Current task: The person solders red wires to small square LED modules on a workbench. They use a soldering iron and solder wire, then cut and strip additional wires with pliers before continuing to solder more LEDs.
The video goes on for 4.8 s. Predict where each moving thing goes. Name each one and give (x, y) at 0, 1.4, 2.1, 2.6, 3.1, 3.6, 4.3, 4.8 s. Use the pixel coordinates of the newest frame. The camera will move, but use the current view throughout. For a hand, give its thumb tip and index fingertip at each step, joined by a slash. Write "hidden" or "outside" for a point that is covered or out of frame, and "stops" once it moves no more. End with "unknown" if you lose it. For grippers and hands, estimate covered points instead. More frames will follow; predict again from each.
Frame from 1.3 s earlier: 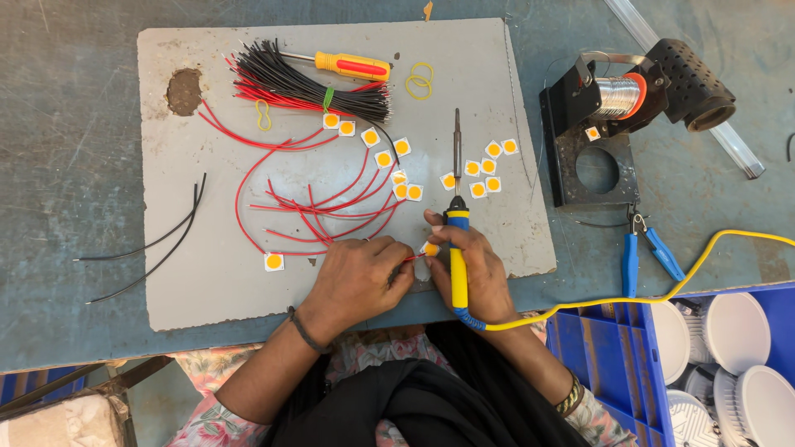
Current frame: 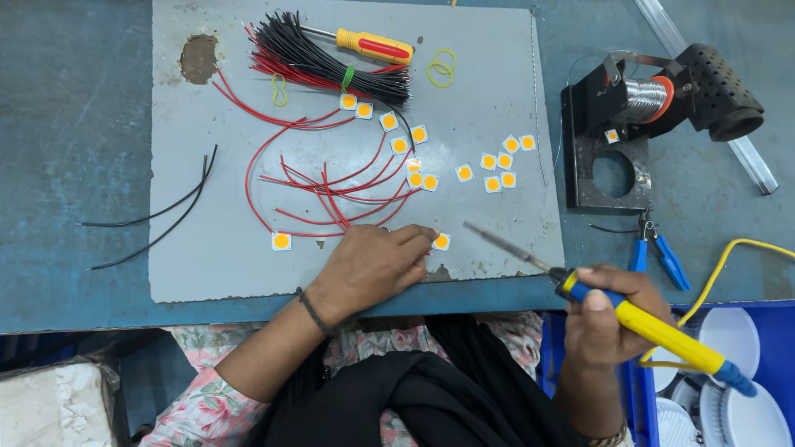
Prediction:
yellow and blue soldering iron: (615, 307) (576, 306) (572, 258) (485, 189) (508, 221) (479, 228) (575, 268) (591, 293)
square yellow LED module: (441, 241) (441, 241) (444, 240) (435, 190) (430, 185) stops
square yellow LED module: (465, 173) (465, 173) (465, 173) (463, 171) (460, 209) (447, 224) (440, 244) (440, 244)
left hand: (425, 265)/(426, 246) (426, 263)/(424, 246) (425, 255)/(417, 246) (401, 220)/(400, 209) (398, 225)/(403, 209) (412, 248)/(411, 239) (418, 262)/(421, 244) (419, 262)/(420, 245)
right hand: (598, 296)/(596, 276) (530, 283)/(528, 275) (553, 250)/(557, 222) (471, 188)/(468, 168) (486, 217)/(491, 204) (454, 236)/(463, 210) (547, 263)/(564, 225) (575, 283)/(564, 272)

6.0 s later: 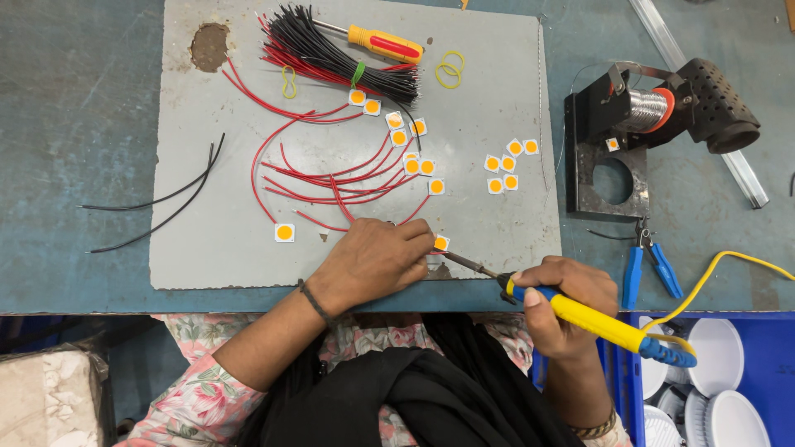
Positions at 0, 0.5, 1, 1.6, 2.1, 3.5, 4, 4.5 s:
yellow and blue soldering iron: (565, 304) (569, 301) (576, 224) (514, 223) (483, 248) (574, 307) (560, 320) (560, 319)
square yellow LED module: (441, 243) (441, 243) (430, 216) (420, 170) stops
square yellow LED module: (494, 185) (494, 185) (494, 185) (462, 230) (440, 247) stops
left hand: (422, 262)/(418, 248) (422, 260)/(417, 249) (415, 238)/(412, 227) (415, 240)/(428, 218) (422, 270)/(423, 253) (422, 264)/(425, 248) stops
right hand: (528, 290)/(528, 280) (536, 286)/(535, 275) (558, 217)/(563, 182) (475, 241)/(497, 210) (447, 258)/(462, 232) (534, 292)/(535, 276) (520, 308)/(522, 291) (521, 301)/(522, 286)

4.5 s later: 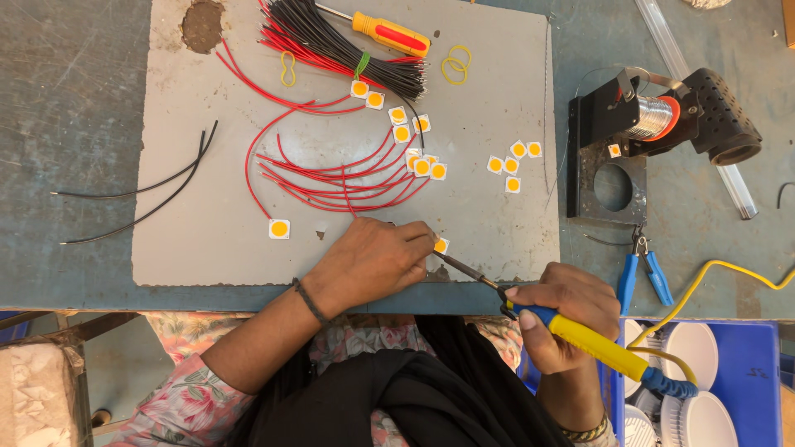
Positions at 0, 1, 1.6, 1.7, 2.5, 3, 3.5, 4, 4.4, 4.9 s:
yellow and blue soldering iron: (559, 325) (564, 325) (645, 272) (638, 274) (602, 263) (614, 282) (615, 294) (616, 302) (637, 324) (706, 342)
bunch of red wires with LED modules: (352, 187) (352, 187) (352, 187) (352, 187) (359, 172) (358, 176) (360, 165) (345, 163) (341, 156) (484, 47)
square yellow LED module: (441, 246) (441, 246) (475, 259) (435, 197) (419, 165) (419, 165) (419, 165) hidden hidden hidden
square yellow LED module with red wire: (280, 228) (280, 228) (280, 228) (280, 228) (280, 228) (361, 222) (393, 181) hidden hidden hidden
left hand: (419, 262)/(422, 247) (418, 260)/(420, 249) (427, 270)/(436, 257) (398, 217)/(401, 205) (275, 195)/(280, 170) (335, 226)/(328, 219) (406, 197)/(343, 144) (357, 178)/(354, 184) (340, 170)/(334, 162) (506, 72)/(494, 49)
right hand: (520, 307)/(521, 291) (527, 310)/(527, 290) (630, 280)/(625, 268) (627, 276)/(620, 266) (600, 255)/(598, 250) (607, 277)/(603, 272) (604, 289)/(599, 281) (605, 295)/(600, 286) (627, 310)/(628, 295) (701, 325)/(711, 314)

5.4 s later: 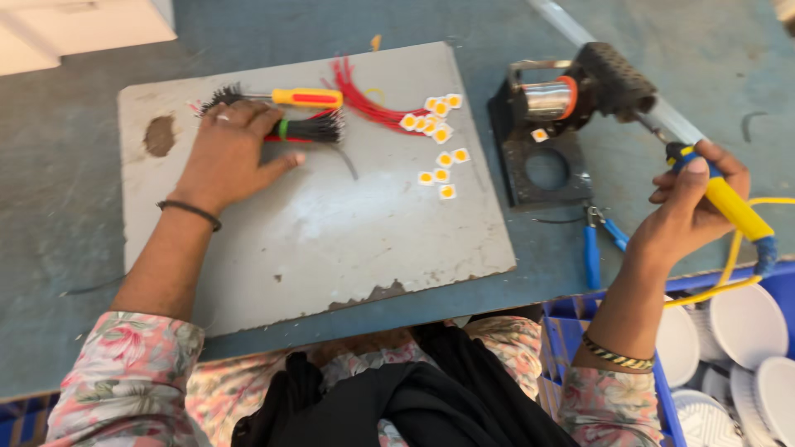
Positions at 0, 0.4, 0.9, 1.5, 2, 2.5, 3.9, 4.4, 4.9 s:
yellow and blue soldering iron: (708, 183) (643, 159) stops
banded bundle of black and red wires: (276, 125) (277, 131) (328, 285) (309, 281) (335, 305) (343, 310) (333, 309) stops
square yellow LED module: (426, 178) (426, 178) (426, 178) (426, 178) (426, 178) (426, 178) (426, 178) (426, 178) (384, 208)
square yellow LED module: (441, 175) (441, 175) (441, 175) (441, 175) (441, 175) (441, 175) (441, 175) (441, 175) (401, 207)
square yellow LED module: (461, 155) (461, 155) (461, 155) (461, 155) (461, 155) (461, 155) (461, 155) (461, 155) (445, 201)
square yellow LED module: (447, 191) (447, 191) (447, 191) (447, 191) (447, 191) (447, 191) (447, 191) (447, 191) (418, 220)
left hand: (308, 159)/(285, 106) (299, 145)/(286, 121) (336, 256)/(358, 247) (310, 270)/(346, 251) (338, 297)/(355, 270) (346, 300)/(362, 265) (355, 295)/(363, 282) (351, 284)/(356, 280) (361, 286)/(366, 286)
right hand: (698, 160)/(702, 151) (593, 205)/(595, 177) (404, 246)/(398, 242) (383, 268)/(378, 263) (360, 275)/(355, 262) (359, 277)/(356, 267) (363, 277)/(353, 273) (370, 274)/(362, 252) (412, 251)/(424, 190)

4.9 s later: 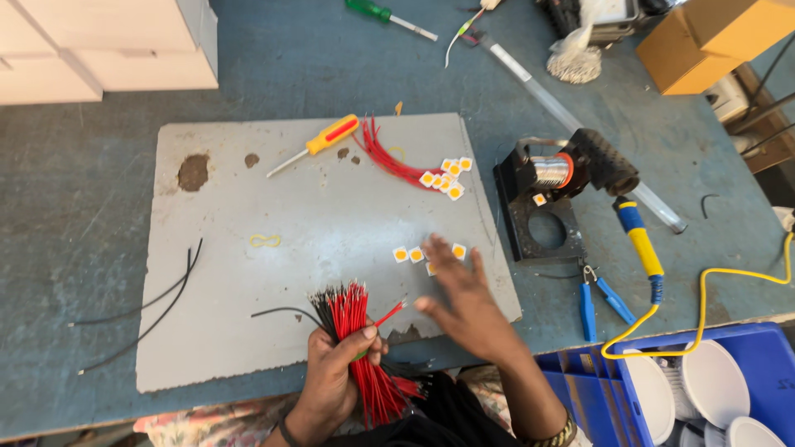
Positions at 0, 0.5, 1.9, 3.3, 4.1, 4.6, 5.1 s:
banded bundle of black and red wires: (359, 351) (361, 356) (369, 352) (369, 349) (365, 355) (117, 326) (102, 257)
small bunch of red wires: (389, 314) (390, 322) (399, 312) (393, 309) (403, 336) (558, 278) (430, 336)
square yellow LED module: (458, 252) (455, 273) stops
left hand: (369, 330)/(373, 331) (373, 337)/(377, 339) (381, 330)/(387, 321) (374, 323)/(382, 319) (374, 333)/(386, 330) (158, 335)/(118, 345) (422, 343)/(434, 349)
right hand: (420, 298)/(434, 240) (477, 284)/(458, 272) (389, 317)/(381, 311) (388, 315)/(380, 321) (407, 338)/(401, 328) (615, 264)/(598, 254) (452, 336)/(438, 325)

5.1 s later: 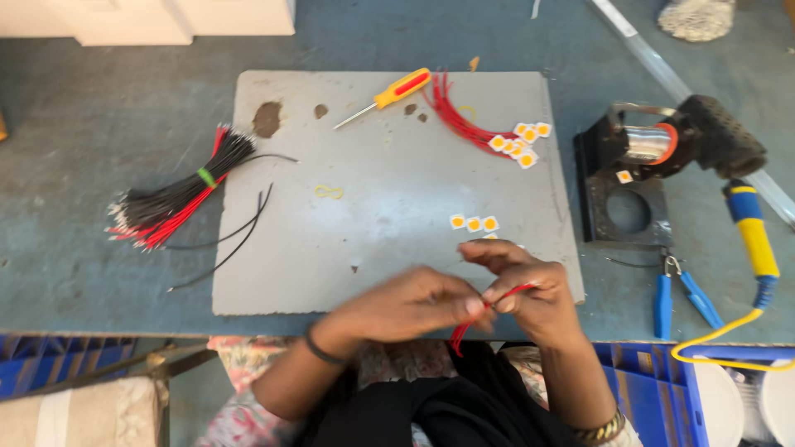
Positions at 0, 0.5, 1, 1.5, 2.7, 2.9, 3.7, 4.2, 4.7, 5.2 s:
blue-handled cutting pliers: (674, 289) (674, 289) (674, 289) (674, 289) (493, 333) (491, 337) (493, 343) (490, 338) (477, 340) (459, 341)
small bunch of red wires: (482, 305) (468, 284) (454, 291) (450, 289) (427, 310) (425, 311) (425, 310) (421, 308) (408, 315) (390, 322)
left hand: (474, 311)/(484, 319) (473, 300)/(474, 290) (464, 302)/(472, 289) (465, 298)/(469, 286) (459, 310)/(469, 306) (457, 313)/(467, 309) (449, 316)/(464, 316) (447, 313)/(459, 312) (432, 316)/(441, 312) (409, 326)/(420, 316)
right hand: (505, 309)/(491, 296) (477, 285)/(488, 237) (465, 295)/(473, 247) (467, 287)/(465, 251) (496, 351)/(472, 313) (493, 358)/(469, 320) (486, 361)/(471, 323) (483, 357)/(466, 325) (467, 355)/(454, 338) (459, 360)/(436, 329)

